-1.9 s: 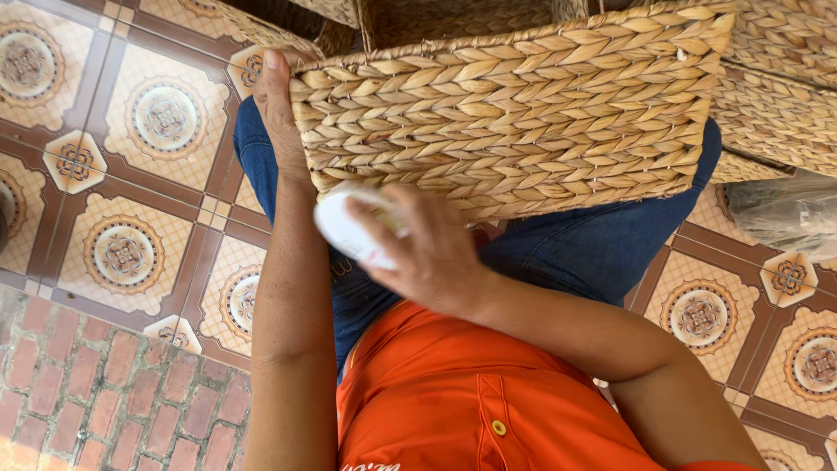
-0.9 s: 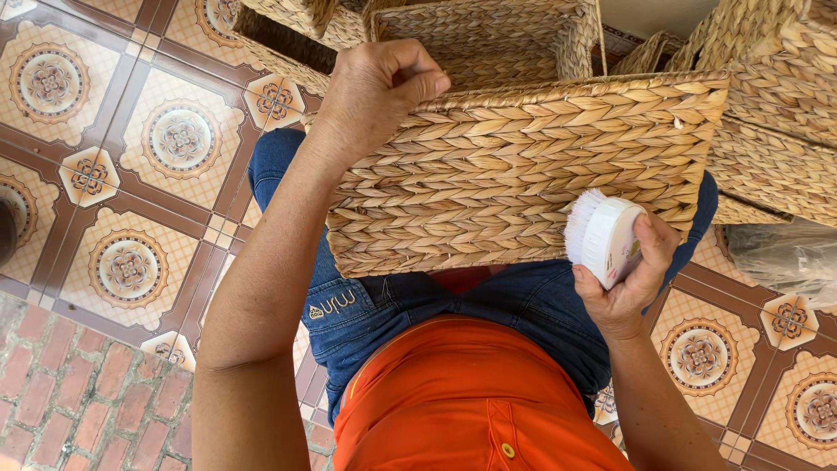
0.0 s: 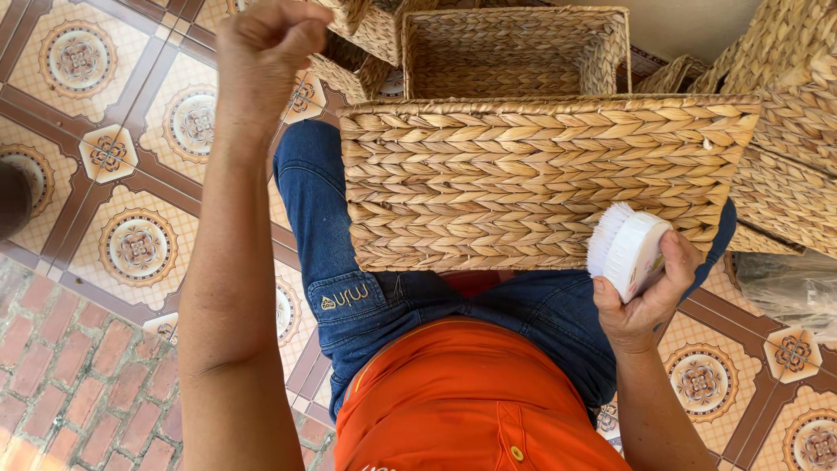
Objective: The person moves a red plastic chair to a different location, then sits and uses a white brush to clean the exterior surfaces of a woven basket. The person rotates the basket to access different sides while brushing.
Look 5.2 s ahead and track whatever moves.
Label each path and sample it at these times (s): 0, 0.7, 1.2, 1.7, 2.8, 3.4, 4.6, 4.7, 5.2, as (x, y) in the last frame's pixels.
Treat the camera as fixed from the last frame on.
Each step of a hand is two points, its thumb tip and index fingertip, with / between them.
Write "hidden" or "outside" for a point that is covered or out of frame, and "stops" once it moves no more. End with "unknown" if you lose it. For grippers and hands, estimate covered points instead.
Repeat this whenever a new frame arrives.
rectangular woven basket: (543, 181) (537, 187) (523, 177) (527, 182) (533, 180) (524, 185) (515, 181) (509, 177) (519, 178)
white oval scrub brush: (629, 251) (625, 186) (469, 164) (612, 173) (428, 253) (665, 240) (633, 202) (718, 196) (529, 177)
left hand: (314, 28)/(322, 16) (335, 107)/(372, 99) (313, 113)/(353, 106) (349, 95)/(361, 108) (354, 88)/(360, 114) (345, 85)/(355, 107) (329, 90)/(339, 112) stops
right hand: (596, 282)/(674, 242) (583, 208)/(656, 165) (446, 206)/(495, 136) (570, 194)/(659, 156) (422, 290)/(444, 235) (618, 255)/(702, 235) (589, 230)/(667, 185) (656, 217)/(759, 178) (502, 214)/(569, 152)

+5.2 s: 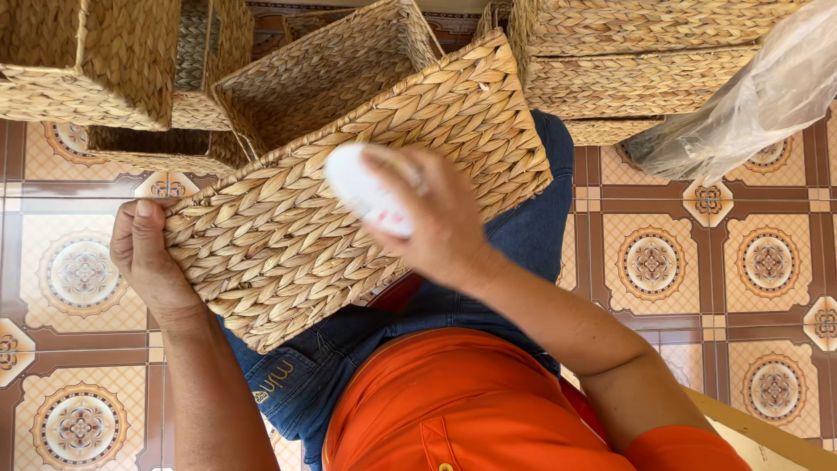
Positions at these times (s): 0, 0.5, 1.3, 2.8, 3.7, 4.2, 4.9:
white oval scrub brush: (371, 188) (381, 157) (330, 222) (488, 159) (518, 161) (536, 161) (555, 164)
right hand: (373, 229)/(384, 153) (372, 198)/(399, 122) (341, 252)/(344, 186) (470, 203)/(499, 135) (491, 199)/(535, 131) (512, 201)/(550, 136) (527, 198)/(571, 135)

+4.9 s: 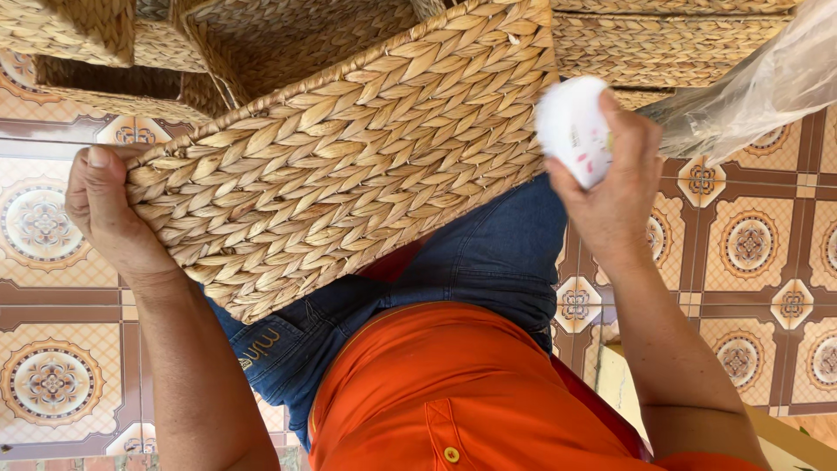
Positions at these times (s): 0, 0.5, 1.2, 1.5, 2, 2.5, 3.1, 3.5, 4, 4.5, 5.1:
rectangular woven basket: (351, 157) (356, 151) (373, 151) (371, 157) (390, 144) (396, 143) (397, 141) (391, 141) (398, 139) (387, 142) (382, 145)
white oval scrub brush: (575, 130) (415, 224) (340, 167) (472, 54) (259, 167) (200, 207) (267, 203) (374, 157) (233, 254) (335, 250) (395, 222)
left hand: (94, 160)/(142, 178) (90, 159)/(138, 177) (106, 146)/(150, 176) (112, 149)/(163, 158) (101, 146)/(173, 147) (98, 144)/(179, 145) (107, 138)/(183, 151) (112, 142)/(187, 154) (107, 138)/(175, 156) (114, 137)/(184, 148) (114, 145)/(185, 154)
right hand: (538, 166)/(599, 97) (411, 261)/(430, 195) (350, 212)/(351, 129) (441, 105)/(494, 11) (284, 214)/(248, 126) (237, 253)/(190, 168) (296, 240)/(258, 167) (381, 202)/(364, 127) (273, 284)/(216, 227) (357, 281)/(320, 222) (396, 259)/(377, 192)

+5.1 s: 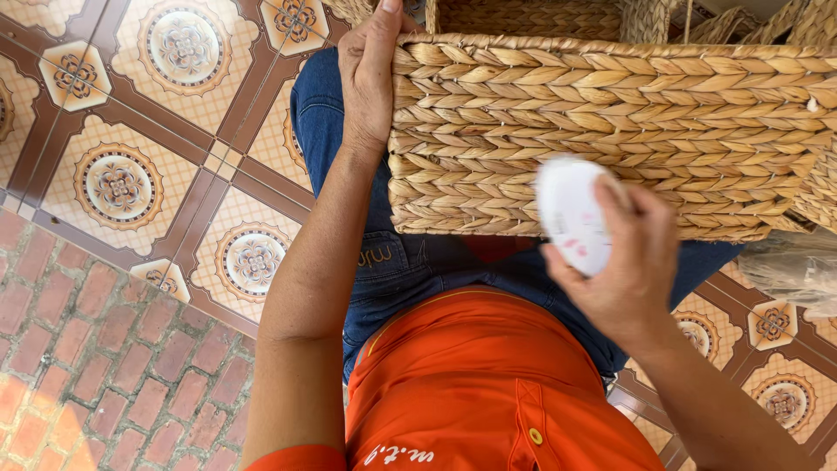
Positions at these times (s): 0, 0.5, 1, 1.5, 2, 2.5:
rectangular woven basket: (604, 139) (608, 141) (603, 145) (598, 141) (601, 146) (602, 117)
white oval scrub brush: (577, 213) (563, 187) (414, 195) (469, 224) (677, 214) outside
left hand: (384, 11)/(416, 52) (377, 5)/(408, 50) (371, 13)/(399, 54) (376, 16)/(408, 46) (365, 26)/(412, 36) outside
right hand: (540, 246)/(594, 178) (533, 225)/(587, 152) (418, 238)/(439, 161) (461, 256)/(481, 199) (640, 246)/(720, 197) outside

